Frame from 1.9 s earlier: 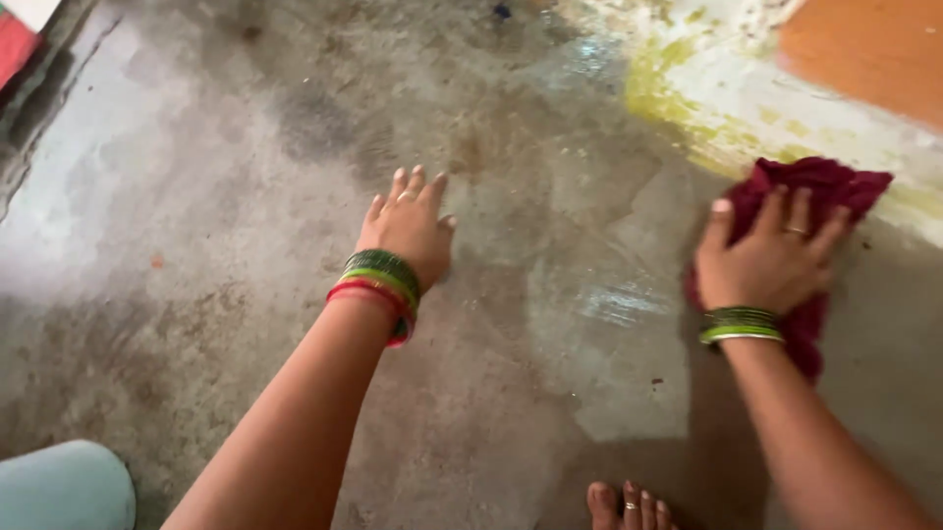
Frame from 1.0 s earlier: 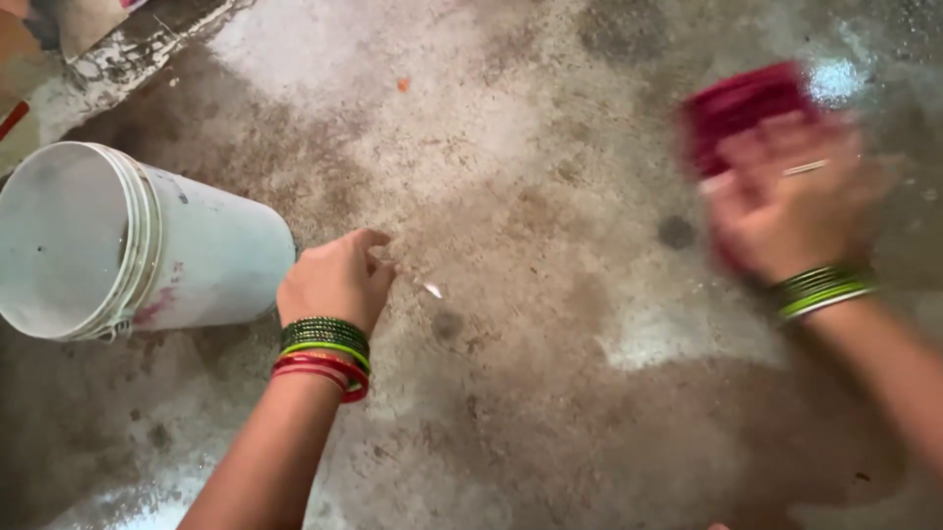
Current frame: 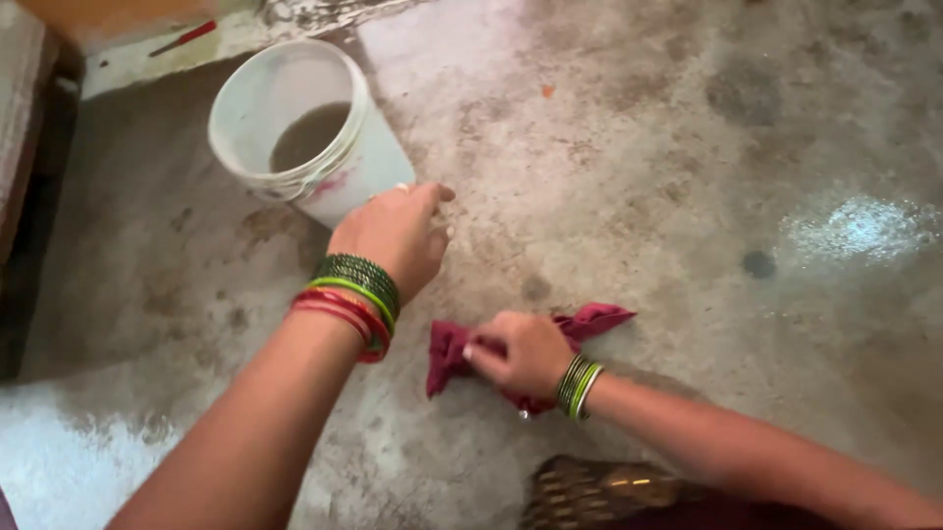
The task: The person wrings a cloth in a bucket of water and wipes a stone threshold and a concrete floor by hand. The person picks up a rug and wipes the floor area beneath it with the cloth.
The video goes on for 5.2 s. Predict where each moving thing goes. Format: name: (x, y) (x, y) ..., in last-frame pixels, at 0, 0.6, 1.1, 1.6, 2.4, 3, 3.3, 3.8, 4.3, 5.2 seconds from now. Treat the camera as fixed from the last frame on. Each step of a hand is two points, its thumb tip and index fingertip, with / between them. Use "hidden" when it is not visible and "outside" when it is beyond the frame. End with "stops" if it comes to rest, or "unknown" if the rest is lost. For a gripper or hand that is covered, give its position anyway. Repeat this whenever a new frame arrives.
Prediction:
maroon cloth: (508, 353) (259, 77) (270, 94) (292, 125) (321, 440) (342, 433) (351, 430) (284, 412) (378, 414) (347, 450)
white plastic bucket: (309, 135) (309, 135) (301, 129) (298, 143) outside outside stops
left hand: (442, 235)/(441, 201) (220, 150)/(209, 116) (270, 132)/(287, 129) (296, 132)/(305, 147) (324, 480)/(330, 423) (367, 422)/(375, 392) (383, 358)/(380, 354) (196, 344)/(222, 350) (338, 472)/(374, 388) (329, 420)/(332, 358)
right hand: (470, 352)/(474, 346) outside (273, 210)/(314, 182) (298, 212)/(342, 189) outside/(332, 515) (387, 453)/(393, 439) (328, 462)/(344, 411) (319, 458)/(361, 409) (395, 460)/(406, 430) outside/(327, 448)

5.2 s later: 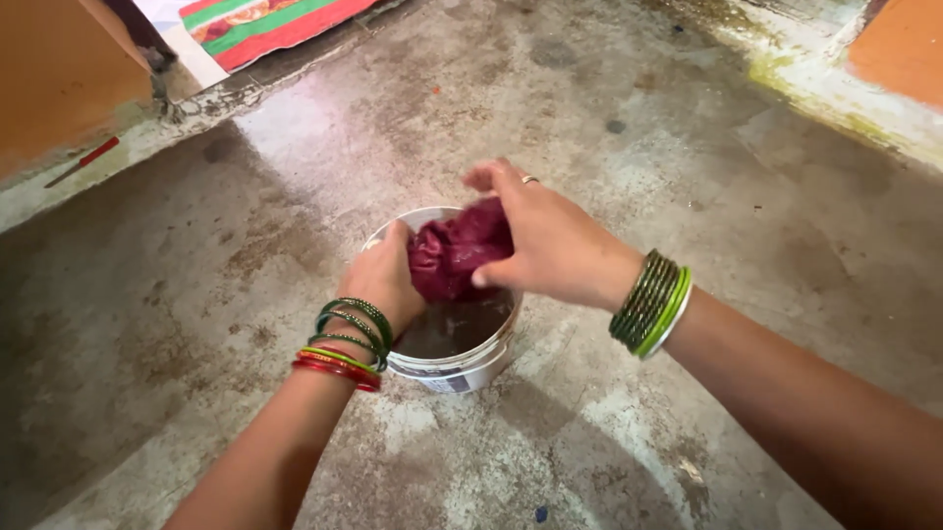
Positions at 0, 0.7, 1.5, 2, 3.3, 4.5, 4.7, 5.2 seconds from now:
maroon cloth: (460, 253) (421, 215) (446, 331) (438, 259) (438, 256) (390, 213) (412, 190) (608, 201)
left hand: (421, 290)/(404, 241) (455, 229)/(431, 177) (454, 304)/(443, 266) (425, 272)/(421, 247) (443, 281)/(417, 258) (425, 215)/(420, 225) (451, 198)/(431, 192) (572, 135)/(550, 140)
right hand: (477, 269)/(467, 189) (454, 277)/(427, 199) (448, 276)/(437, 253) (452, 300)/(454, 276) (453, 273)/(423, 199) (393, 284)/(397, 271) (399, 271)/(411, 232) (639, 252)/(659, 196)

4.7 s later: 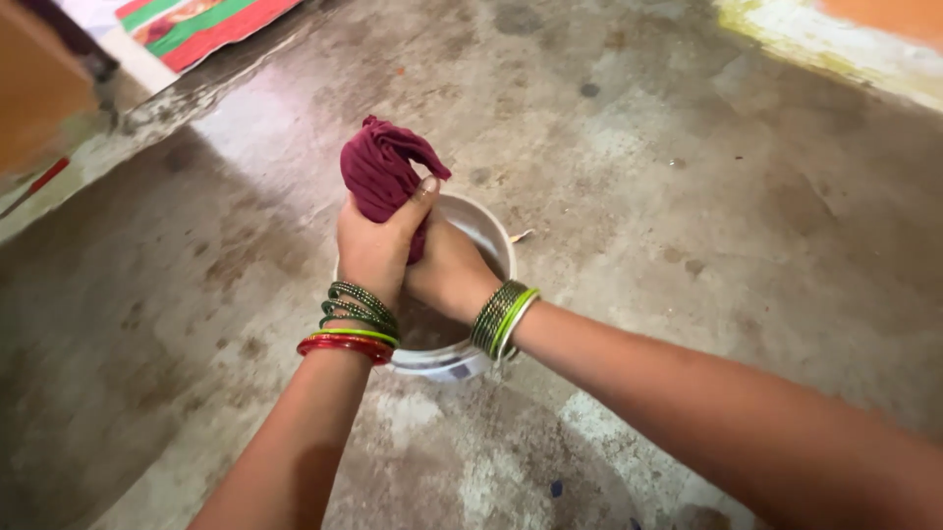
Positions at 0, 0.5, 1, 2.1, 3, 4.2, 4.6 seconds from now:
maroon cloth: (387, 180) (591, 170) (810, 218) (818, 285) outside outside (776, 195)
left hand: (429, 184)/(408, 180) (547, 105)/(525, 112) (776, 204)/(754, 159) (730, 291)/(744, 275) (887, 238)/(886, 199) (864, 237)/(866, 186) (723, 236)/(723, 196)
right hand: (384, 265)/(392, 224) (628, 219)/(642, 159) (875, 229)/(899, 167) (844, 335)/(826, 319) outside outside (722, 224)/(737, 182)

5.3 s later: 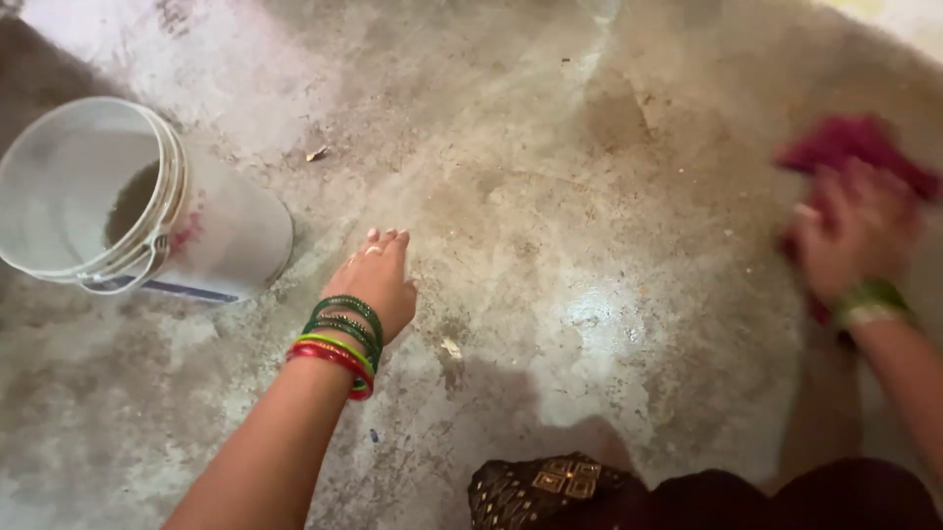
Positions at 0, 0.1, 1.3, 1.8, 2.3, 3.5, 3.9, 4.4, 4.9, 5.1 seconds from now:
maroon cloth: (852, 177) (810, 187) (475, 270) (920, 426) outside outside outside outside outside outside
left hand: (409, 283)/(400, 233) (406, 286)/(397, 239) (433, 309)/(417, 244) (688, 357)/(691, 297) (801, 425)/(803, 324) (942, 355)/outside outside (931, 353)/outside (923, 344)/outside (886, 354)/(923, 311)

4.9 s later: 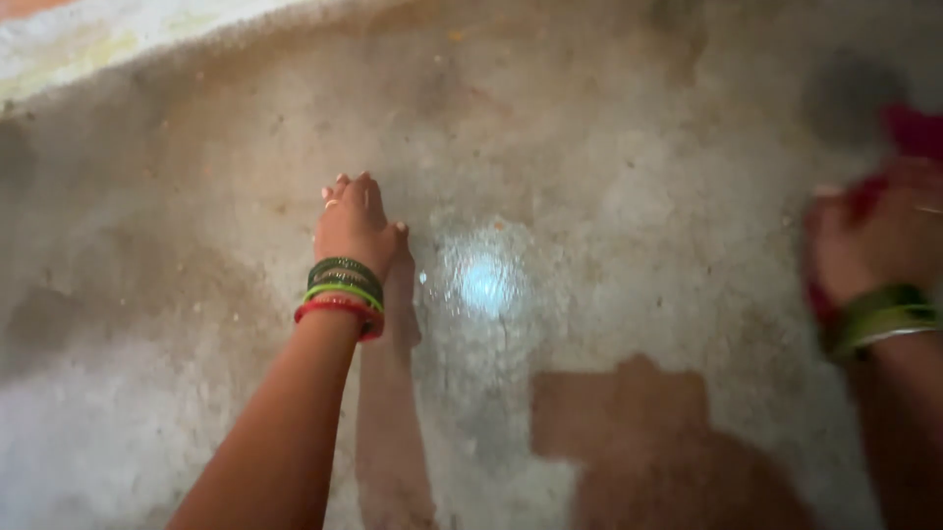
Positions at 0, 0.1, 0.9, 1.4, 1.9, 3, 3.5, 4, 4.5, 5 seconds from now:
maroon cloth: (730, 121) (746, 170) (405, 429) (743, 282) hidden hidden outside outside outside (780, 246)
left hand: (398, 230)/(365, 183) (377, 269)/(354, 223) (263, 429)/(233, 377) (560, 329)/(535, 260) (679, 236)/(666, 175) (702, 98)/outside (717, 90)/outside (696, 105)/(671, 0) (685, 102)/(665, 26) (636, 186)/(627, 137)

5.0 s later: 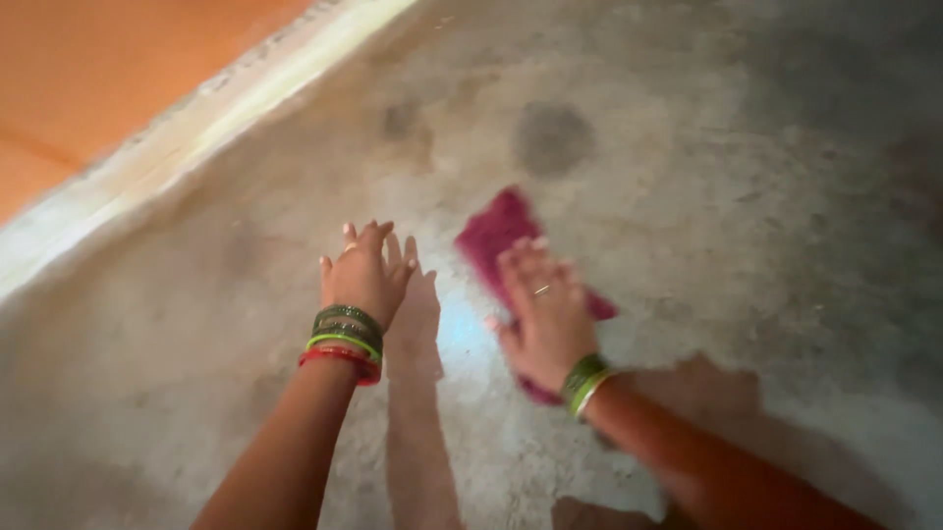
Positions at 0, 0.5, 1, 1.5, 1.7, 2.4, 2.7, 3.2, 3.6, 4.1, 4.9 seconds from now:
maroon cloth: (516, 272) (396, 384) (524, 266) outside (763, 153) (412, 348) (333, 466) outside outside (253, 360) outside
left hand: (408, 262)/(387, 226) (306, 350)/(274, 318) (452, 307)/(424, 254) (536, 264)/(517, 206) (490, 281)/(468, 225) outside outside outside outside outside outside
right hand: (496, 319)/(513, 253) (418, 365)/(420, 330) (498, 308)/(487, 267) (905, 190)/(936, 176) (677, 162)/(736, 109) (436, 403)/(400, 367) unknown

